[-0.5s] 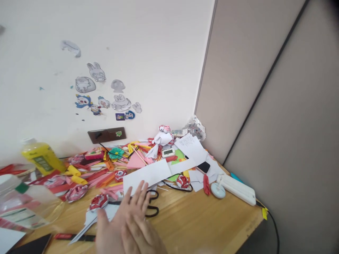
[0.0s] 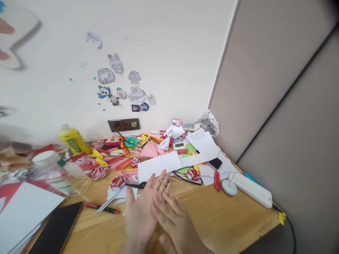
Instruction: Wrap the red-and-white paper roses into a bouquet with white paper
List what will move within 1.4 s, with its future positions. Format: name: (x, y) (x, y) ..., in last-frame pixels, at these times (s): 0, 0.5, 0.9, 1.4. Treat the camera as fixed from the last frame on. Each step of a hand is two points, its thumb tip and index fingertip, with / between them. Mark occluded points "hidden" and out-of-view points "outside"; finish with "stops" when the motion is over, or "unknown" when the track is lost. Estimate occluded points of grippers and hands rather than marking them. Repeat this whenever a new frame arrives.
left hand: (129, 183)/(154, 172) (199, 180)/(203, 177) (226, 170)/(228, 167) (226, 167)/(224, 164)
right hand: (159, 236)/(152, 208) (241, 169)/(235, 170) (230, 162)/(231, 161) (229, 156)/(230, 155)

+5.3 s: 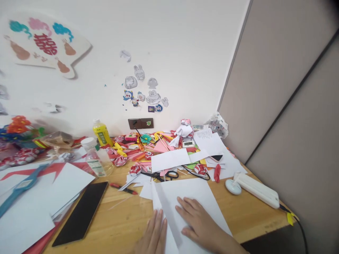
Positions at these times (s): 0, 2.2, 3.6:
white wrapping paper sheet: (188, 212) (180, 210) (179, 208)
right hand: (183, 235)/(174, 210) (212, 196)/(211, 192) (193, 210)/(186, 194)

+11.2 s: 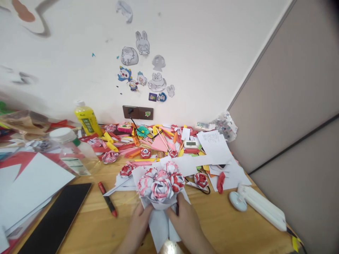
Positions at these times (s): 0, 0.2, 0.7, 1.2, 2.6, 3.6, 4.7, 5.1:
bunch of red-and-white paper roses: (161, 185) (157, 188) (158, 187) (153, 191) (157, 181) (158, 181) (160, 179) (160, 179)
white wrapping paper sheet: (162, 219) (160, 221) (161, 215) (159, 215) (160, 213) (163, 209) (165, 205) (164, 204)
left hand: (157, 201)/(154, 191) (158, 210)/(157, 198) (166, 216)/(163, 232) unknown
right hand: (169, 207)/(170, 196) (167, 207)/(169, 197) (168, 207)/(169, 200) (166, 213)/(166, 207) (172, 206)/(176, 210) (172, 205)/(172, 207) (173, 204)/(174, 208) (174, 202)/(173, 204)

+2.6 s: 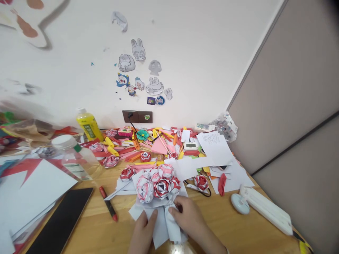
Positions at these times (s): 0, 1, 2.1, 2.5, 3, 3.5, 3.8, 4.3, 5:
bunch of red-and-white paper roses: (157, 185) (158, 185) (160, 182) stops
white wrapping paper sheet: (160, 217) (163, 213) (165, 209) (165, 208) (165, 204) (168, 204) (168, 206) (171, 207) (165, 208)
left hand: (158, 209)/(157, 217) (169, 209)/(165, 222) (170, 204)/(164, 208) (167, 204)/(164, 220) (172, 217)/(175, 207) (177, 237)/(176, 212) (174, 235)/(176, 209) (173, 234)/(176, 208) (170, 230)/(172, 208)
right hand: (173, 210)/(177, 213) (172, 208)/(173, 210) (173, 208)/(175, 212) (174, 206)/(174, 208) (174, 205)/(173, 207) (182, 203)/(177, 201) (187, 198)/(184, 195) (185, 198)/(185, 204) (176, 201)/(177, 207)

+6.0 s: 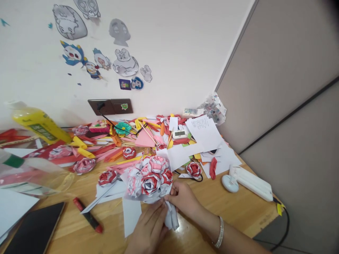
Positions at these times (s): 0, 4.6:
bunch of red-and-white paper roses: (149, 178) (144, 162)
white wrapping paper sheet: (153, 202) (153, 190)
left hand: (164, 221)/(168, 208) (160, 185)/(159, 177)
right hand: (166, 198)/(172, 196) (161, 183)/(166, 189)

